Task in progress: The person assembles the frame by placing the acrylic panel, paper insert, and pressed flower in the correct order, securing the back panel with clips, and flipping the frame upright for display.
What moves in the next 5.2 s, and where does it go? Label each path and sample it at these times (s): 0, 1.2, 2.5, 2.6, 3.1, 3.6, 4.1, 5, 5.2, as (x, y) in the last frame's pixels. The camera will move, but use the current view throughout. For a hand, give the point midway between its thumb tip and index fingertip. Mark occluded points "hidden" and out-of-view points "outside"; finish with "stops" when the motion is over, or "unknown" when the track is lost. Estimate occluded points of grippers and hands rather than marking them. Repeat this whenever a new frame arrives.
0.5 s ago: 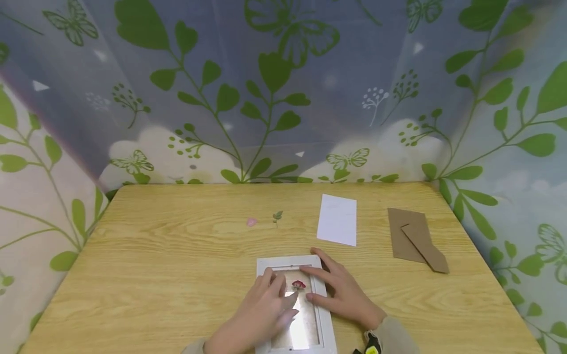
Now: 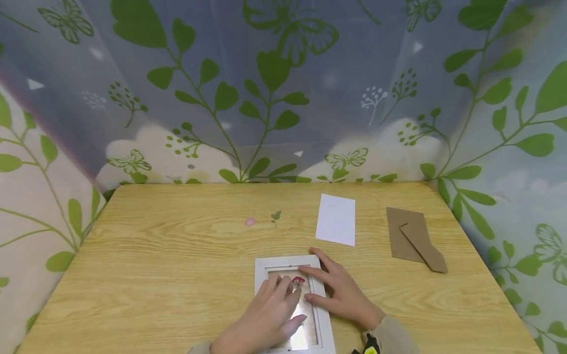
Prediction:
left hand: (302, 296) (273, 246) (254, 221) (254, 221) (255, 224) (251, 225) stops

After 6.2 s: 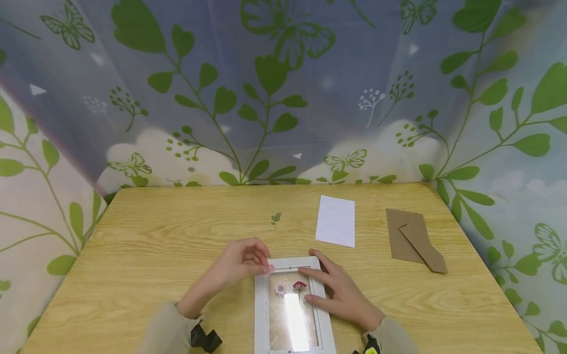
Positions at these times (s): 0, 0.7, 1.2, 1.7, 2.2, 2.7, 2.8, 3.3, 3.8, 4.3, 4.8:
pink pressed flower: (269, 266) (282, 323) stops
green pressed leaf sprig: (276, 218) (276, 218) (276, 218) (276, 218) (277, 216) (275, 220) (274, 221) (273, 222) (273, 224) (279, 228) (296, 268)
left hand: (271, 260) (289, 309) (291, 310) (289, 262) (279, 223) (264, 219) (263, 218) (263, 218) (263, 225) (265, 230) (278, 264)

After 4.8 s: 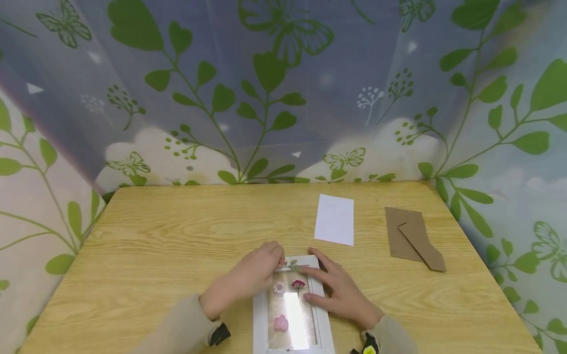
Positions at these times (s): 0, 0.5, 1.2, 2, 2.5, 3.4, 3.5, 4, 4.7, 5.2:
green pressed leaf sprig: (295, 266) (300, 315) stops
left hand: (277, 263) (287, 303) (283, 303) (286, 288) (269, 278) (266, 281) (265, 282) unknown

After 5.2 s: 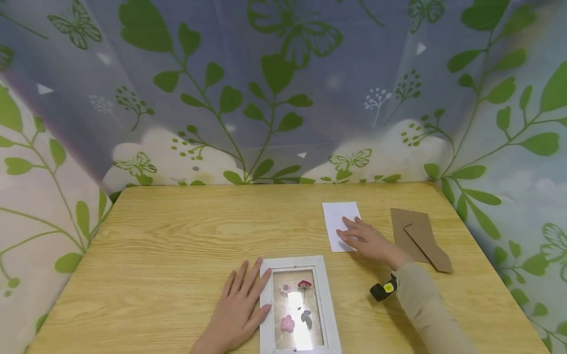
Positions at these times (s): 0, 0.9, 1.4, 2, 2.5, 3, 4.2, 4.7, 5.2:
white paper insert: (343, 226) (344, 228) (348, 234) (352, 238) (349, 240) (319, 272) (300, 308) (299, 311) (298, 314)
right hand: (338, 232) (344, 222) (349, 230) (353, 230) (355, 228) (330, 258) (313, 287) (311, 285) (305, 286)

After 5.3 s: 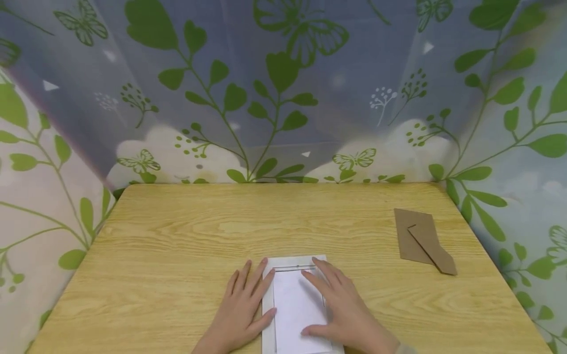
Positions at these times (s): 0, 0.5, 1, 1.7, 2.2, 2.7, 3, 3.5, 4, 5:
brown back panel with stand: (419, 237) (419, 237) (419, 237) (419, 237) (419, 237) (419, 237) (419, 237) (417, 236) (417, 237) (404, 241)
right hand: (301, 294) (300, 309) (299, 307) (299, 305) (300, 306) (317, 278) (355, 242) (400, 223) (409, 227) (396, 231)

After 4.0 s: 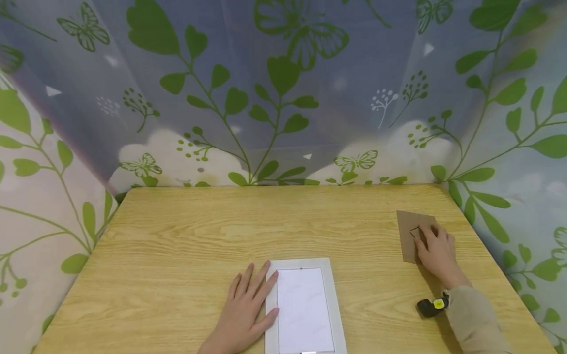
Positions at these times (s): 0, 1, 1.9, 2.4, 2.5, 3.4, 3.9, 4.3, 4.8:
brown back panel with stand: (420, 239) (407, 243) (350, 254) (314, 286) (307, 298) (302, 310) stops
right hand: (411, 229) (398, 233) (344, 243) (311, 272) (306, 281) (298, 296) stops

